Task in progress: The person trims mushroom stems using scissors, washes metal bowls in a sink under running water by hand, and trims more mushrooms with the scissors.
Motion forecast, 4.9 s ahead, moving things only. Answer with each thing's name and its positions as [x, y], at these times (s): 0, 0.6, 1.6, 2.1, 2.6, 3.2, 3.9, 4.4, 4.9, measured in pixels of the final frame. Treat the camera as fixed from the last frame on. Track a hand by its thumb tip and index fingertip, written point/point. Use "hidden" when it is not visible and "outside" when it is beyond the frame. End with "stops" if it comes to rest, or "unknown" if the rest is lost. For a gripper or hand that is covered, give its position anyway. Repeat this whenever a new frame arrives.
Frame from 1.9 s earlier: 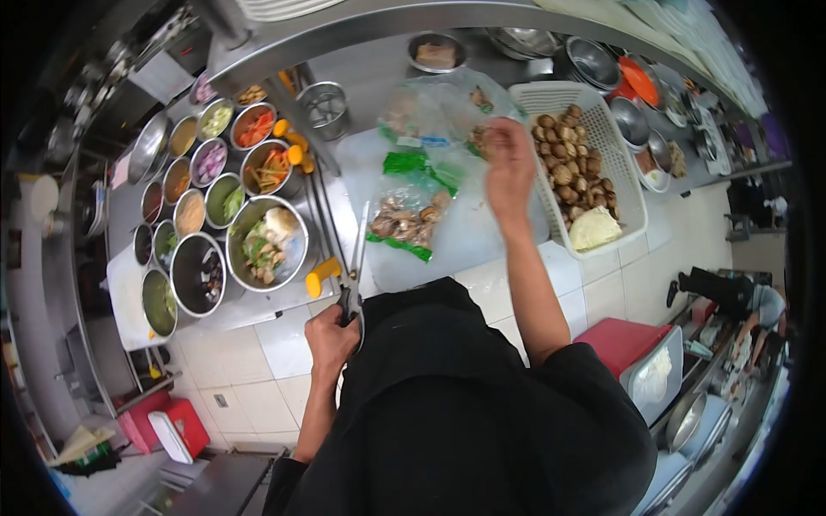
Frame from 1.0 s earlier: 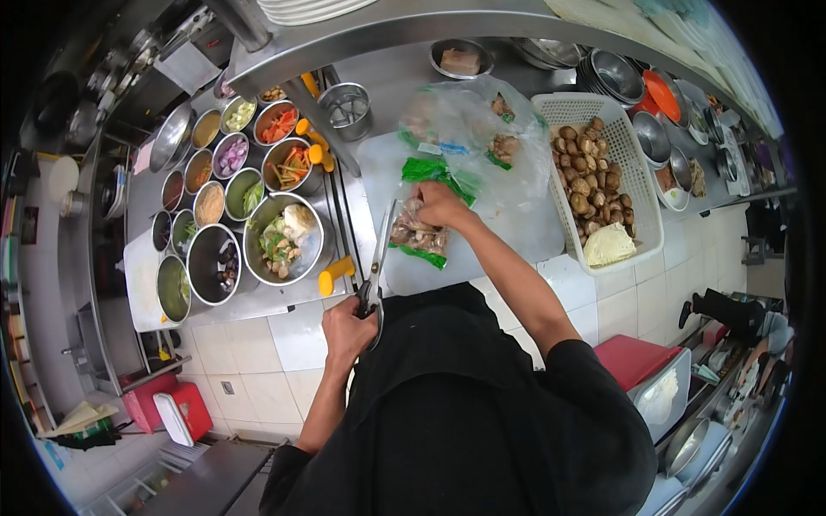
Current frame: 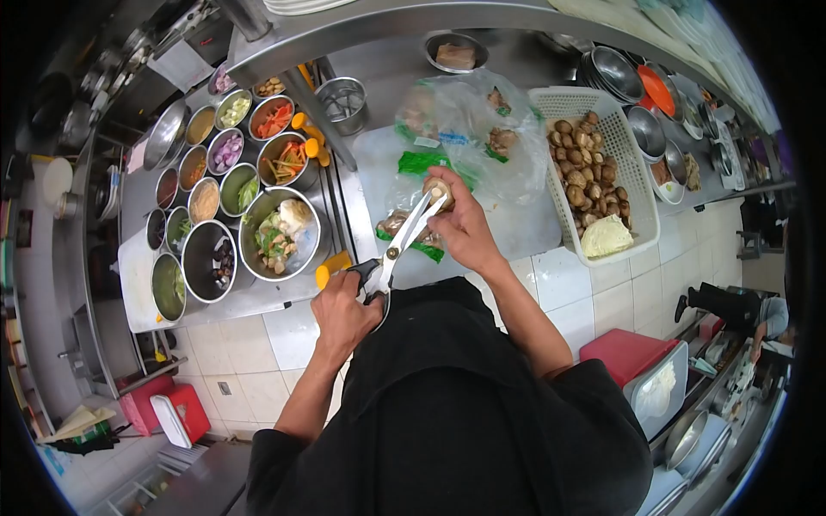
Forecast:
kitchen scissors: [392, 254] [375, 268] [370, 254] [374, 260] [383, 260] [379, 258] [390, 258] [364, 266] [318, 286]
brown mushroom: [438, 192] [409, 158] hidden hidden hidden hidden hidden hidden hidden
brown mushroom: hidden hidden hidden hidden hidden [440, 207] [445, 192] [410, 207] [304, 186]
left hand: [373, 294]/[360, 281] [364, 305]/[352, 307] [364, 295]/[354, 300] [369, 303]/[358, 307] [374, 300]/[361, 303] [373, 300]/[360, 302] [371, 300]/[356, 291] [344, 304]/[332, 298] [321, 323]/[309, 327]
right hand: [432, 218]/[432, 172] [400, 163]/[407, 159] [437, 208]/[424, 196] [422, 224]/[407, 203] [426, 208]/[419, 192] [441, 222]/[437, 201] [447, 209]/[447, 176] [407, 222]/[401, 199] [295, 197]/[311, 188]

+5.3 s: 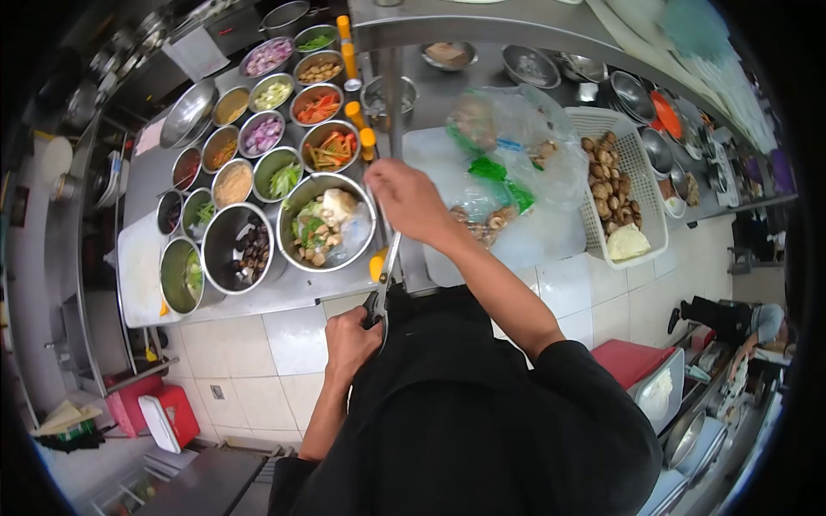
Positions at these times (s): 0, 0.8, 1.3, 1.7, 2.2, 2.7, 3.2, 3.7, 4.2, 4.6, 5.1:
kitchen scissors: [385, 280] [472, 195] [477, 181] [457, 205] hidden hidden hidden hidden hidden hidden hidden
steel mixing bowl: [530, 66] [530, 66] [534, 78] [561, 94] [191, 266] [90, 296] [65, 339] [61, 342] [74, 351] [78, 341] [76, 337]
left hand: [379, 319]/[365, 325] [484, 220]/[467, 230] [511, 220]/[489, 210] [446, 288]/[430, 258] [190, 374]/[194, 364] [208, 418]/[216, 426] [242, 425]/[251, 426] [80, 385]/[85, 383] [80, 360]/[80, 359] [84, 349]/[84, 350] [80, 346]/[80, 345]
right hand: [369, 184]/[371, 176] [574, 95]/[582, 94] [543, 74]/[540, 81] [593, 128]/[589, 139] [246, 246]/[250, 248] [99, 277]/[103, 278] [69, 329]/[71, 329] [62, 332]/[64, 332] [65, 340]/[62, 332] [74, 349]/[69, 351] [85, 334]/[84, 339]

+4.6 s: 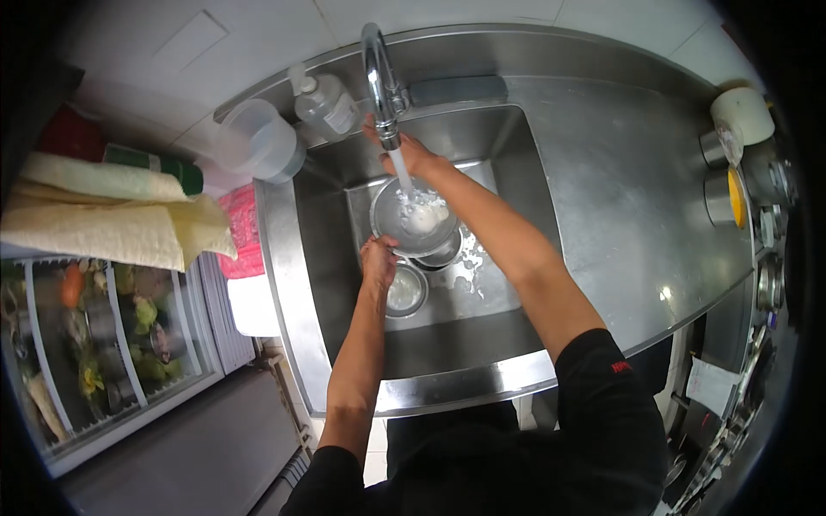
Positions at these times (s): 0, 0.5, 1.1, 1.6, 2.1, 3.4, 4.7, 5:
steel mixing bowl: [414, 215] [427, 205] [438, 194] [426, 203] [427, 206] [426, 237] [610, 222] [610, 222]
steel mixing bowl: [403, 289] [403, 289] [403, 289] [403, 289] [403, 289] [403, 289] [439, 221] [431, 223]
left hand: [393, 242]/[388, 231] [400, 219]/[401, 216] [418, 195]/[405, 184] [393, 213]/[389, 184] [400, 211]/[392, 182] [369, 237]/[369, 245] [413, 223]/[419, 224] [424, 185]/[429, 184]
right hand: [379, 165]/[363, 126] [439, 246]/[421, 228] [422, 245]/[411, 224] [432, 259]/[427, 232] [422, 249]/[428, 205] [421, 247]/[421, 242] [443, 267]/[429, 235] [430, 214]/[432, 219]

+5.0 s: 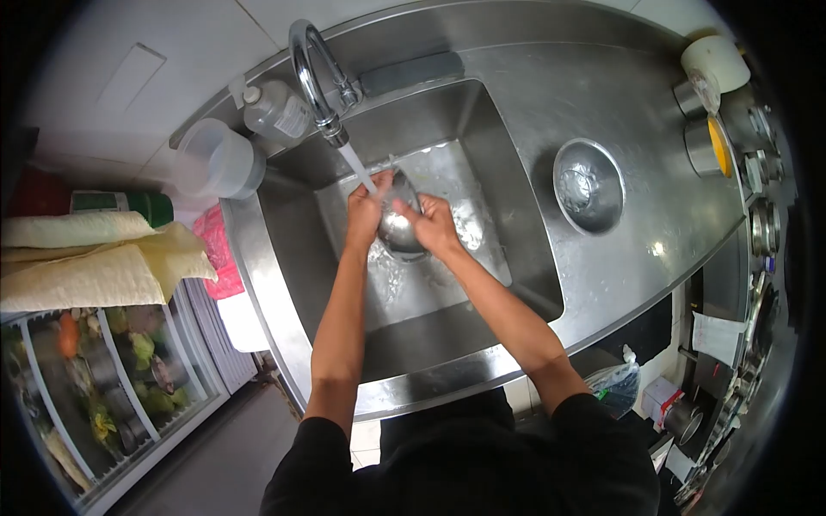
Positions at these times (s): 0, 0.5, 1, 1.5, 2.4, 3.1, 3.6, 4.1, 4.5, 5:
steel mixing bowl: [400, 214] [396, 202] [450, 199] [594, 185] stops
small steel bowl: hidden hidden hidden [410, 235] [404, 203] [406, 189] [443, 149] [536, 106] stops
steel mixing bowl: hidden hidden hidden hidden hidden hidden [409, 233] [411, 231] [409, 221] [404, 205]
left hand: [386, 177]/[391, 174] [372, 221]/[366, 205] [367, 195]/[373, 198] [410, 253]/[409, 260] [386, 215]/[376, 197] [378, 189]/[377, 188] [376, 204]/[369, 212] [395, 254]/[397, 262] [383, 227]/[383, 232] [387, 174]/[391, 174]
right hand: [396, 206]/[400, 210] [426, 240]/[399, 200] [467, 207]/[468, 197] [576, 209]/[586, 206] [422, 245]/[405, 212] [406, 241]/[388, 205] [469, 138]/[468, 141] [517, 123]/[520, 114] [446, 204]/[442, 171] [403, 200]/[405, 206]

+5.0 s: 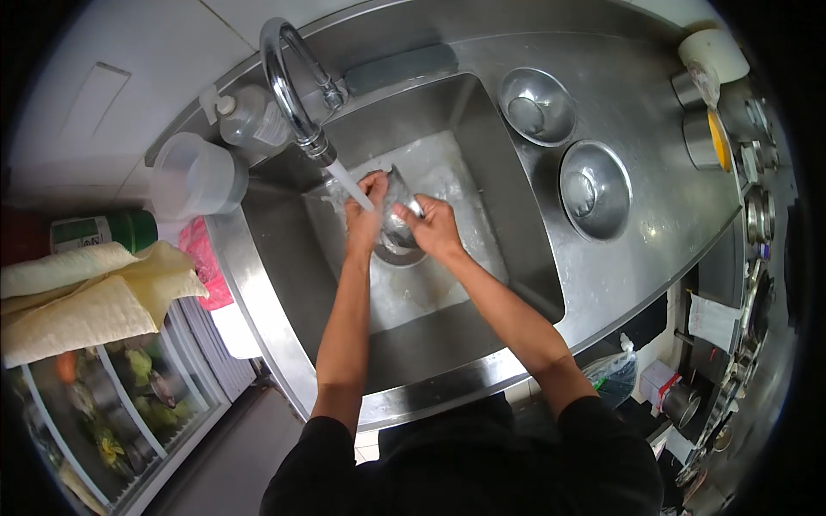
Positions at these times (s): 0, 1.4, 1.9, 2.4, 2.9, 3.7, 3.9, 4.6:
steel mixing bowl: [398, 213] [396, 219] [382, 235] [595, 208] [599, 188] stops
steel mixing bowl: hidden hidden [412, 240] [399, 246] [393, 226] [385, 203] [392, 191] [362, 216]
left hand: [378, 181]/[382, 179] [365, 231]/[356, 206] [368, 257]/[388, 266] [562, 221]/[560, 225] [393, 199]/[382, 185] [364, 225]/[356, 216] [374, 227]/[357, 200] [346, 248]/[354, 250]
right hand: [396, 208]/[399, 213] [433, 231]/[400, 223] [422, 253]/[409, 223] [406, 266]/[405, 254] [391, 207]/[388, 224] [420, 228]/[400, 209] [419, 252]/[394, 235] [340, 149]/[316, 130]

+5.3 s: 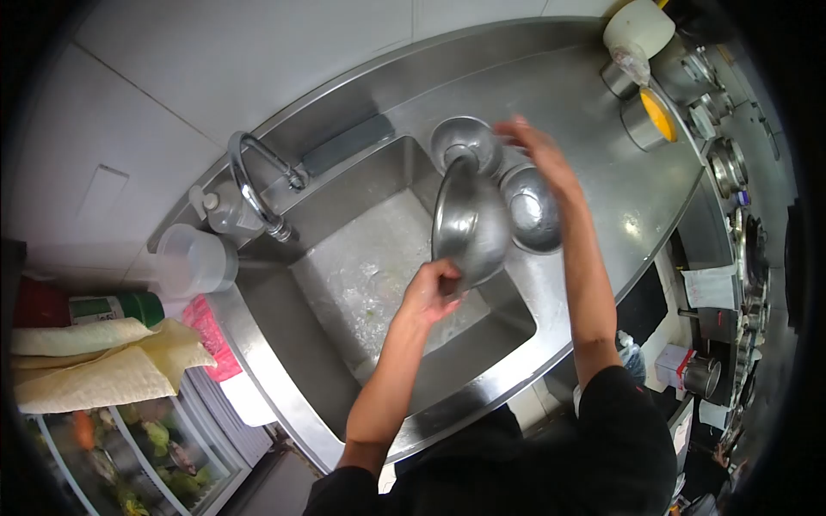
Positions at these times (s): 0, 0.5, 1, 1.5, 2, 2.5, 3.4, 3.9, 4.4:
small steel bowl: [466, 144] [466, 144] [436, 241] [513, 429] outside outside outside outside outside
steel mixing bowl: [469, 224] [498, 240] [350, 351] [383, 356] outside outside outside outside outside
left hand: [451, 261]/[462, 272] [471, 256]/[466, 252] [373, 366]/[393, 350] [374, 391]/[391, 379] outside outside outside outside outside
right hand: [514, 120]/[498, 129] [536, 166]/[513, 191] [444, 267]/[440, 272] [506, 445]/[504, 432] outside outside outside outside outside

